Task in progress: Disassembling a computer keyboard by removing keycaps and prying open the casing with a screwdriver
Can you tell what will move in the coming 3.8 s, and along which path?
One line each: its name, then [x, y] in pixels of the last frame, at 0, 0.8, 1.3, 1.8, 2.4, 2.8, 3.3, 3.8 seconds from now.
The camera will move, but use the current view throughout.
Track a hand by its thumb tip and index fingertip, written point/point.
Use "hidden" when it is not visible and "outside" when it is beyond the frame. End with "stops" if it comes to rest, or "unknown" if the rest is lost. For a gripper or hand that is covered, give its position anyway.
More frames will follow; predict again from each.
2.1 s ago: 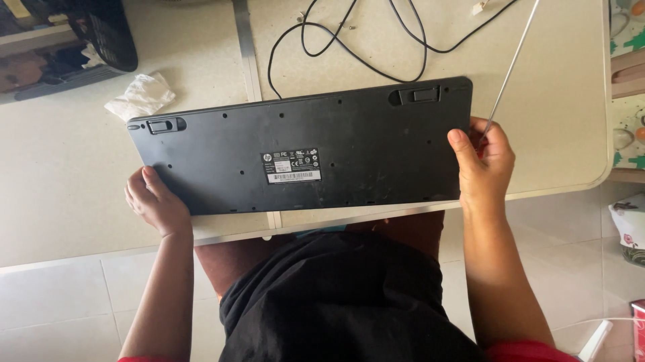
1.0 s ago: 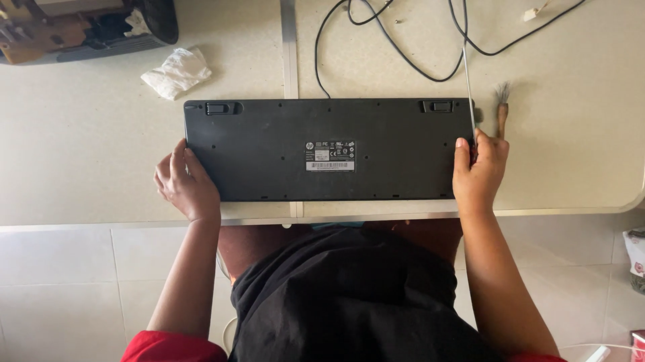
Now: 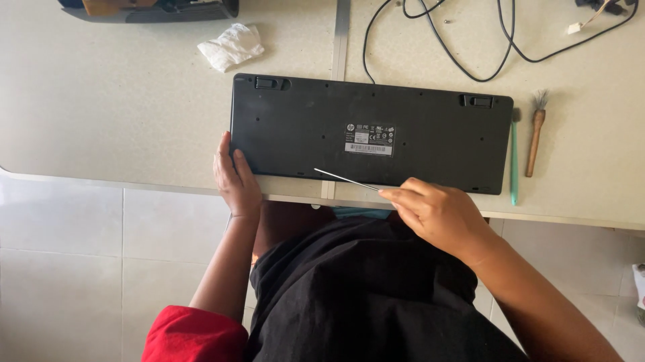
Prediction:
long screwdriver with red handle: [395, 192] [382, 181] [381, 185] [351, 105] [346, 123] [497, 105] [489, 89] [519, 90]
left hand: [237, 154]/[227, 136] [228, 158]/[223, 139] [240, 153]/[227, 134] [267, 98]/[251, 79] [277, 92]/[266, 72] [276, 85]/[261, 74] [261, 77]/[251, 61] [251, 73]/[252, 68]
right hand: [398, 204]/[386, 197] [377, 185]/[372, 182] [383, 192]/[372, 183] [357, 112]/[331, 102] [343, 124]/[329, 112] [472, 99]/[486, 94] [455, 101]/[487, 98] [504, 95]/[510, 108]

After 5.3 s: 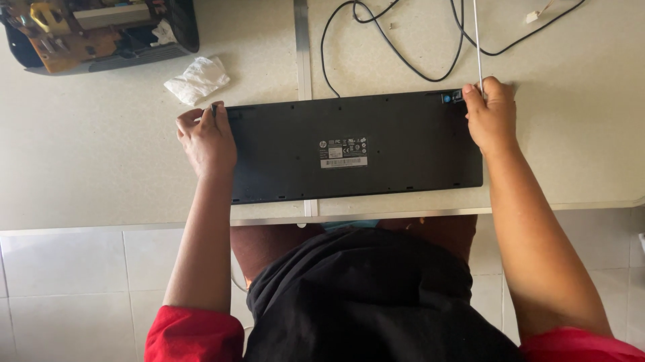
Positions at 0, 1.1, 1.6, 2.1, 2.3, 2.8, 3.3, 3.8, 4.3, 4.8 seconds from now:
long screwdriver with red handle: [482, 88] [493, 115] [493, 132] [498, 132] [496, 133] [526, 185] [544, 249] [533, 226] [533, 208] [545, 192]
left hand: [219, 109]/[219, 108] [461, 107]/[444, 100] [462, 109]/[455, 104] [464, 110]/[458, 113] [461, 110]/[459, 115] [450, 105]/[448, 104] [436, 109]/[426, 98] [222, 158]/[209, 139] [193, 171]/[196, 154] [194, 198]/[194, 186]
right hand: [467, 84]/[469, 99] [480, 107]/[468, 99] [481, 131]/[476, 131] [483, 135]/[478, 133] [480, 136]/[475, 135] [528, 188]/[516, 170] [551, 263]/[527, 237] [549, 239]/[518, 220] [531, 210]/[516, 203] [542, 187]/[532, 184]

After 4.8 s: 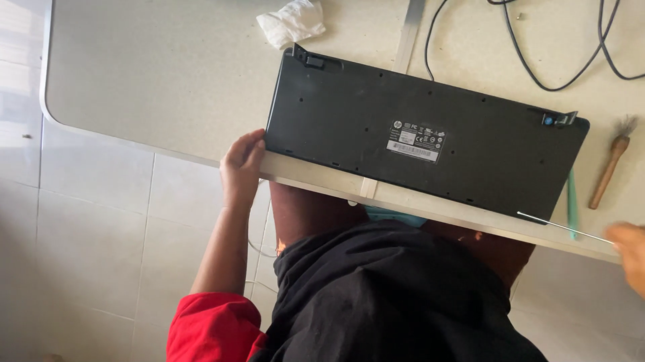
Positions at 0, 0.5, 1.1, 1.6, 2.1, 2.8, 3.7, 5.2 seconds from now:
long screwdriver with red handle: [617, 243] [453, 176] [340, 157] [353, 167] [358, 170] [467, 190] [448, 169] [338, 76]
left hand: [260, 145]/[262, 133] [264, 157]/[262, 133] [278, 160]/[267, 132] [254, 137]/[261, 129] [267, 145]/[272, 138] [267, 146]/[273, 138] [267, 146]/[272, 137] [268, 151]/[270, 142]
right hand: [615, 237]/[603, 231] [457, 190]/[425, 165] [330, 164]/[314, 157] [347, 166]/[334, 161] [343, 171]/[338, 169] [460, 197]/[442, 194] [436, 174]/[420, 171] [295, 78]/[319, 74]

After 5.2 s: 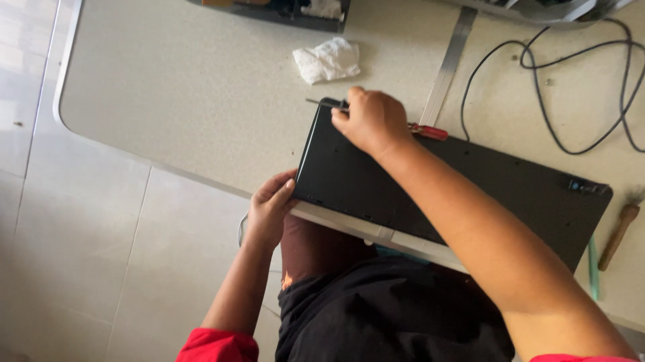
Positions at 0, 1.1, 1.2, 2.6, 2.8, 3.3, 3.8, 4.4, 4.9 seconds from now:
black HP wired keyboard: [448, 193] [485, 178] [468, 175] [439, 175] [429, 168] [479, 173] [529, 200] [565, 214] [557, 212]
long screwdriver with red handle: [375, 117] [381, 154] [405, 160] outside [641, 255] [628, 298] outside [644, 300] outside
left hand: [294, 182]/[295, 172] [314, 147]/[318, 138] [314, 138]/[311, 134] [581, 174]/[575, 155] [574, 150]/[573, 137] [601, 121]/[578, 115] outside/[636, 193] outside outside
right hand: [331, 113]/[356, 112] [360, 146]/[367, 152] [411, 142]/[409, 141] [623, 175]/[608, 180] [637, 220]/[610, 215] [609, 279]/[612, 229] [623, 295]/[616, 254] [623, 275]/[609, 261] [641, 279]/[620, 243]

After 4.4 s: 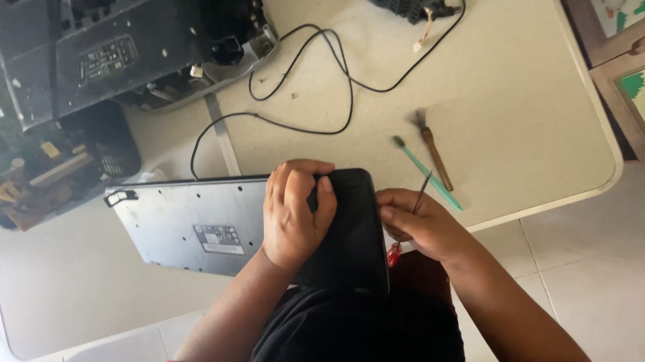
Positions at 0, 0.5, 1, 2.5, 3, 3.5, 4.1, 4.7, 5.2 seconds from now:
black HP wired keyboard: [238, 228] [238, 228] [211, 238] [193, 242] [237, 221] [240, 238] [245, 241] [241, 245] [232, 254]
long screwdriver with red handle: [410, 220] [410, 215] hidden [386, 197] [383, 187] [380, 214] [391, 214] [387, 212] [447, 196]
left hand: [324, 177]/[318, 194] [344, 179]/[333, 194] [360, 249]/[340, 254] [361, 241]/[371, 251] [370, 226]/[381, 241] [366, 239]/[373, 254] [356, 245]/[339, 223] [348, 243]/[339, 227] [342, 251]/[338, 237]
right hand: [382, 213]/[368, 208] [370, 216]/[358, 192] [369, 224]/[362, 206] [347, 223]/[332, 211] [347, 204]/[330, 194] [352, 220]/[343, 213] [354, 220]/[349, 211] [348, 226]/[350, 215] [394, 228]/[403, 226]

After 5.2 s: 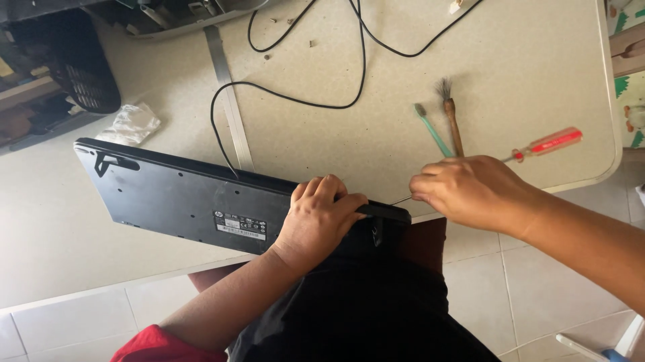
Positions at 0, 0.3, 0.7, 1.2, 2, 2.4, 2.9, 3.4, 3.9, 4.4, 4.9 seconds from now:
black HP wired keyboard: [244, 210] [243, 210] [245, 210] [247, 208] [235, 210] [240, 207] [253, 217] [265, 229] [259, 232] [250, 234] [233, 238]
long screwdriver with red handle: [482, 169] [484, 164] [476, 180] [450, 183] [475, 216] [476, 201] [466, 221] [496, 226] [504, 208] [508, 190] [491, 115]
left hand: [363, 216]/[360, 202] [364, 214]/[359, 198] [366, 215]/[361, 198] [367, 217]/[363, 200] [350, 209]/[349, 195] [356, 207]/[352, 194] [341, 178]/[339, 164] [351, 194]/[347, 187] [355, 175]/[337, 192] [348, 175]/[340, 190] [347, 208]/[337, 197]
right hand: [420, 197]/[427, 196] [422, 194]/[438, 194] [425, 207]/[436, 207] [394, 205]/[404, 206] [432, 210]/[422, 198] [429, 204]/[419, 202] [433, 217]/[416, 211] [446, 219]/[422, 206] [443, 206]/[411, 195] [447, 201]/[410, 189] [430, 177]/[400, 188]

